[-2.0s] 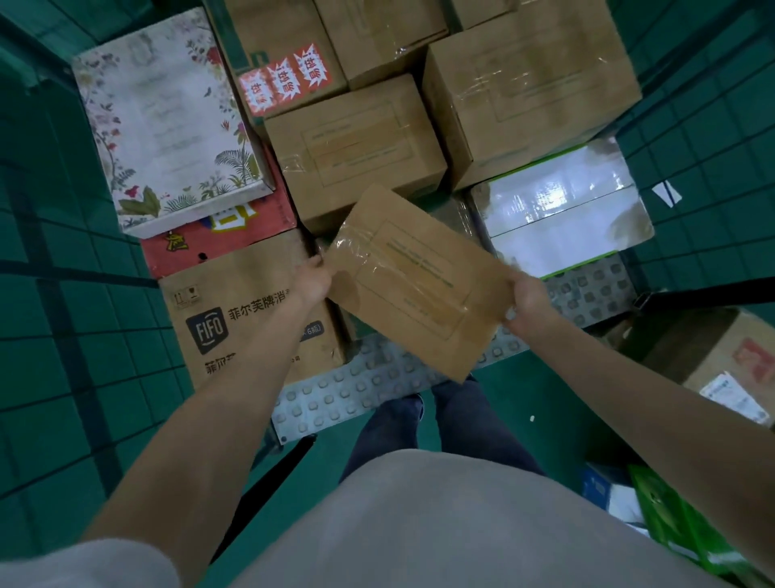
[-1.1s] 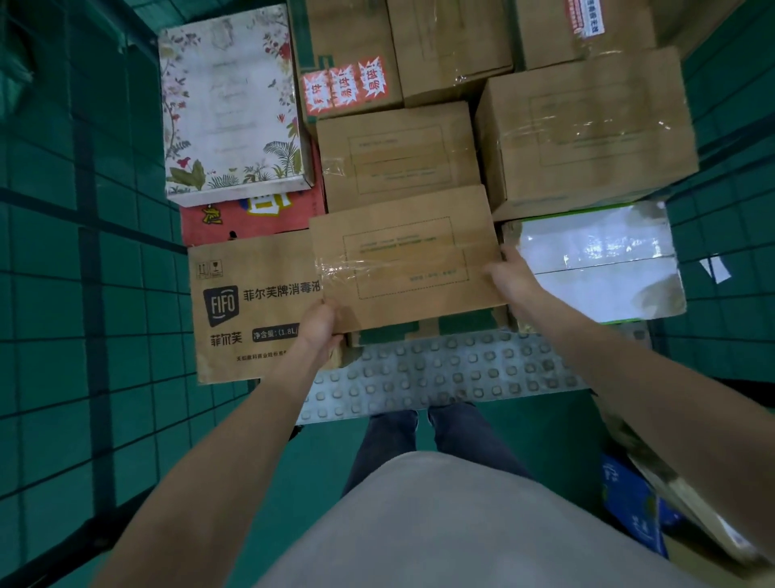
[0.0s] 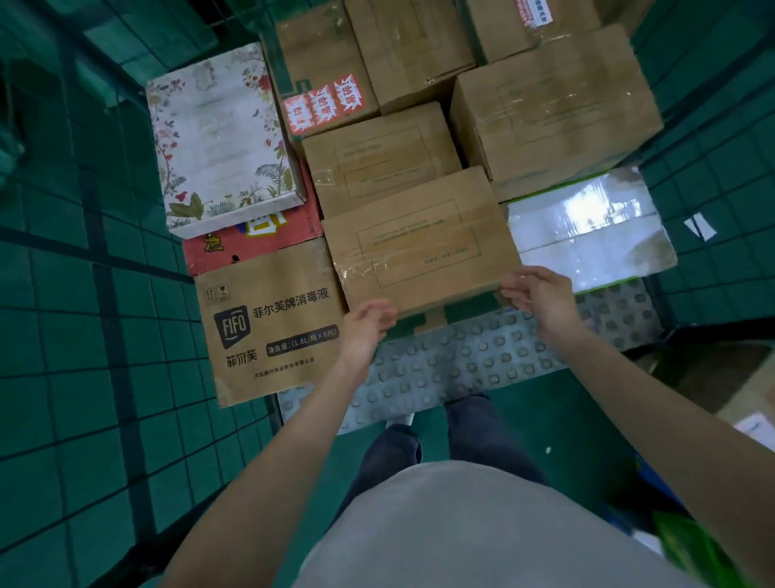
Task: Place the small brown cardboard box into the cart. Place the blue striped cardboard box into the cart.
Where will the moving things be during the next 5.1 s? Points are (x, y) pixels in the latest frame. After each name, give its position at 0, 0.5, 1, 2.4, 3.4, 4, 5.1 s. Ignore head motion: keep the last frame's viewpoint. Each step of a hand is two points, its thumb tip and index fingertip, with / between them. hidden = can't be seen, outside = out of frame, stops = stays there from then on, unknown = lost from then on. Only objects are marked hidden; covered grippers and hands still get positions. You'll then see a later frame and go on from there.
small brown cardboard box with green print: (420, 245) (401, 226) stops
left hand: (379, 313)/(391, 306) (447, 383)/(466, 393) (600, 559)/outside outside outside outside outside
right hand: (518, 285)/(509, 275) (552, 459)/(553, 452) outside outside outside outside outside

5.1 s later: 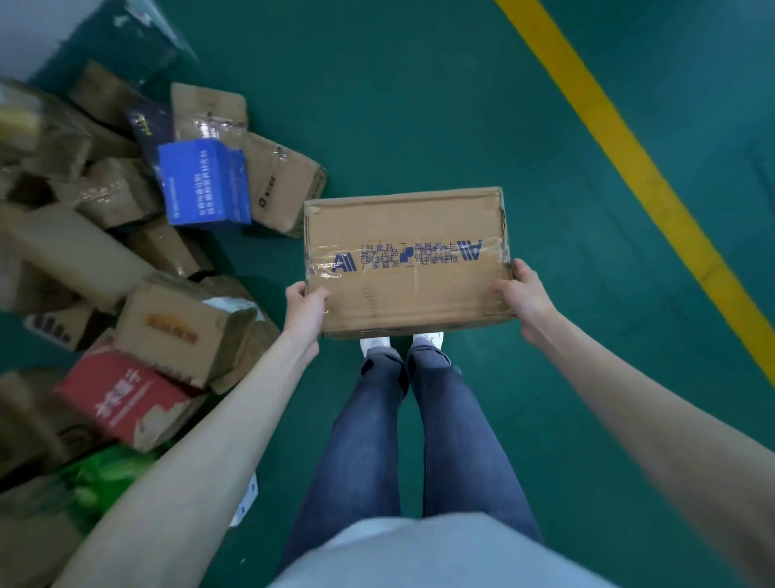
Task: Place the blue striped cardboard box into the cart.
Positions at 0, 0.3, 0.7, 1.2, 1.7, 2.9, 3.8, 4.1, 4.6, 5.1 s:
cardboard box with blue printed tape: (406, 261) (344, 299) (269, 393) (217, 587) outside outside outside outside outside outside
left hand: (326, 295)/(311, 286) (233, 380)/(221, 361) (195, 556)/(187, 538) outside outside outside outside outside outside outside
right hand: (487, 289)/(492, 270) (450, 314)/(446, 285) (368, 368)/(341, 346) (210, 575)/(178, 575) outside outside outside outside outside outside

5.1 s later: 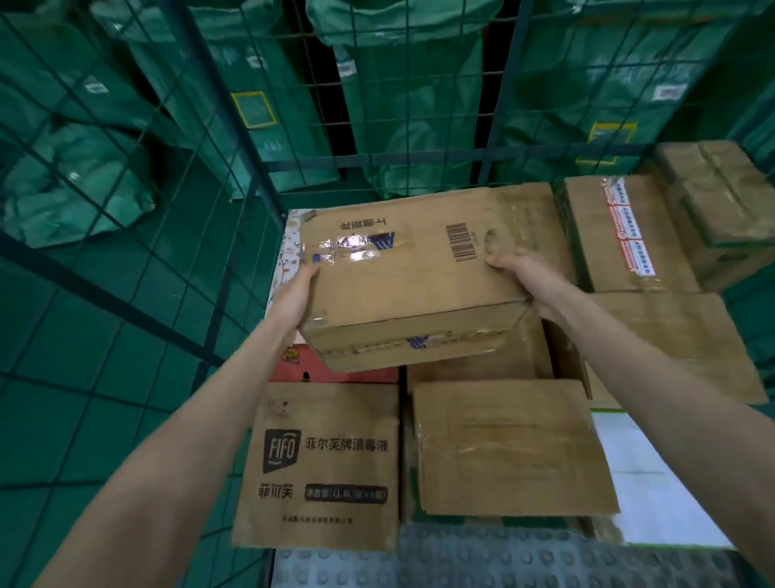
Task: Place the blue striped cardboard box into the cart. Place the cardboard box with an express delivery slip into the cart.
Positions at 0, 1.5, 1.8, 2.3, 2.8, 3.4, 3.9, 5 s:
cardboard box with blue printed tape: (412, 274) (338, 213) (337, 212) (329, 208) (323, 203) stops
left hand: (317, 262)/(328, 280) (254, 221)/(232, 215) (253, 226)/(229, 215) (255, 244)/(243, 222) (292, 311)/(308, 304) (372, 484)/(392, 481) outside outside
right hand: (484, 259)/(488, 257) (382, 207)/(392, 197) (382, 211)/(392, 203) (382, 226)/(377, 206) (418, 300)/(409, 292) (510, 482)/(498, 480) outside outside

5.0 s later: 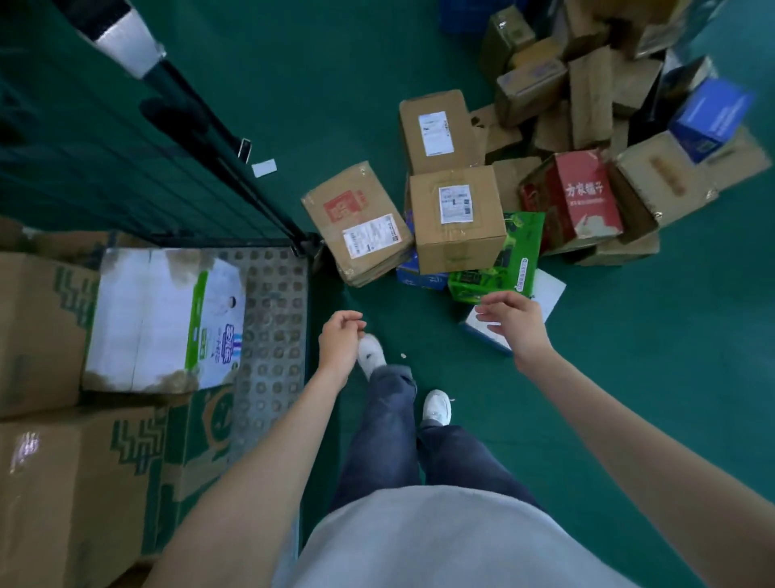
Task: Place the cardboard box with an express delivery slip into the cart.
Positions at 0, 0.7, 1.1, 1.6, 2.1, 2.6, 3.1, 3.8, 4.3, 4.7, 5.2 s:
cardboard box with red logo and delivery slip: (357, 221) (357, 221) (354, 222) (348, 215) (333, 235) (226, 346) (142, 401) (100, 305) (114, 319) (130, 324) (117, 346)
left hand: (348, 324)/(362, 318) (322, 237)/(311, 229) (343, 254)/(330, 257) (338, 243)/(332, 237) (297, 253)/(288, 244) (169, 420)/(161, 414) (58, 529)/(35, 517) outside outside (53, 398)/(66, 408) (3, 412)/(17, 400)
right hand: (491, 311)/(483, 304) (412, 211)/(418, 201) (384, 232)/(393, 208) (383, 221)/(383, 201) (369, 226)/(367, 191) (249, 335)/(229, 294) (144, 425)/(130, 375) (77, 311)/(71, 301) (50, 333)/(67, 320) (100, 273)/(97, 255) (94, 305)/(98, 296)

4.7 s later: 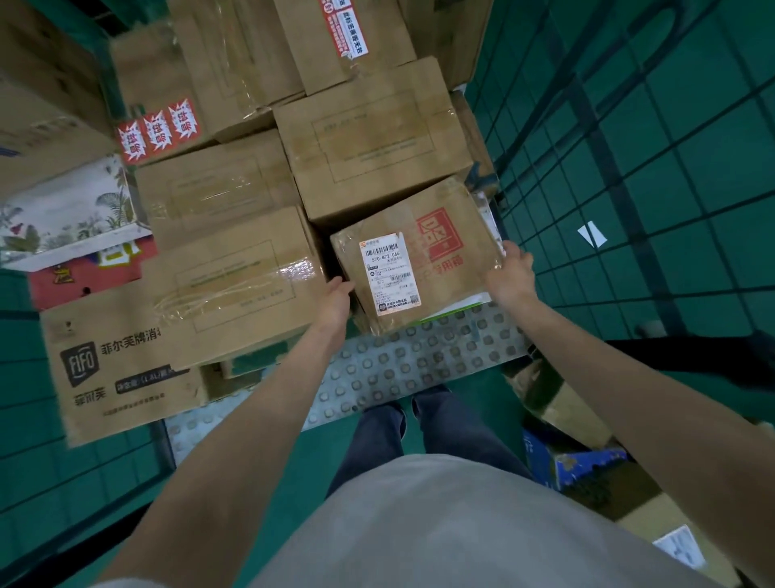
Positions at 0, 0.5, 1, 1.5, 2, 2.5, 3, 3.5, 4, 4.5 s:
cardboard box with red logo and delivery slip: (418, 256) (393, 255) (388, 255) (370, 250) stops
square cardboard box with delivery slip: (672, 542) (672, 542) (672, 542) (672, 542) (672, 542) (672, 542) (672, 542) (667, 549) outside (624, 555)
left hand: (353, 284)/(340, 280) (332, 264)/(344, 264) (337, 281)/(347, 267) (353, 319)/(368, 319) (483, 415)/(492, 426) (594, 505)/(597, 511) (654, 544)/(644, 509) (642, 541)/(634, 518) (686, 586)/(680, 541) (567, 577)/(557, 514)
right hand: (489, 271)/(500, 246) (453, 280)/(456, 264) (441, 289)/(449, 265) (495, 349)/(491, 341) (589, 560)/(599, 559) outside outside outside outside outside

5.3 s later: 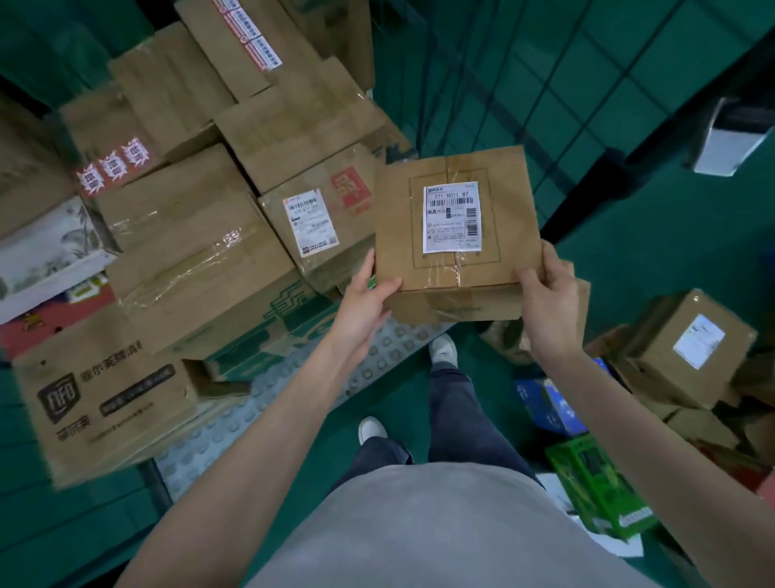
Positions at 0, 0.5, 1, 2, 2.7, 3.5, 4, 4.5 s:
square cardboard box with delivery slip: (457, 230) (477, 176) (449, 118) (426, 155) stops
left hand: (402, 282)/(377, 248) (445, 185)/(410, 193) (401, 114)/(396, 117) (414, 191)/(393, 172) (393, 180)/(387, 179) (425, 248)/(439, 253) (554, 342)/(564, 356) (643, 391)/(648, 394)
right hand: (524, 267)/(533, 238) (538, 112)/(542, 90) (504, 53)/(511, 33) (487, 158)/(491, 127) (489, 148)/(473, 137) (537, 287)/(535, 275) (671, 487)/(680, 479) outside

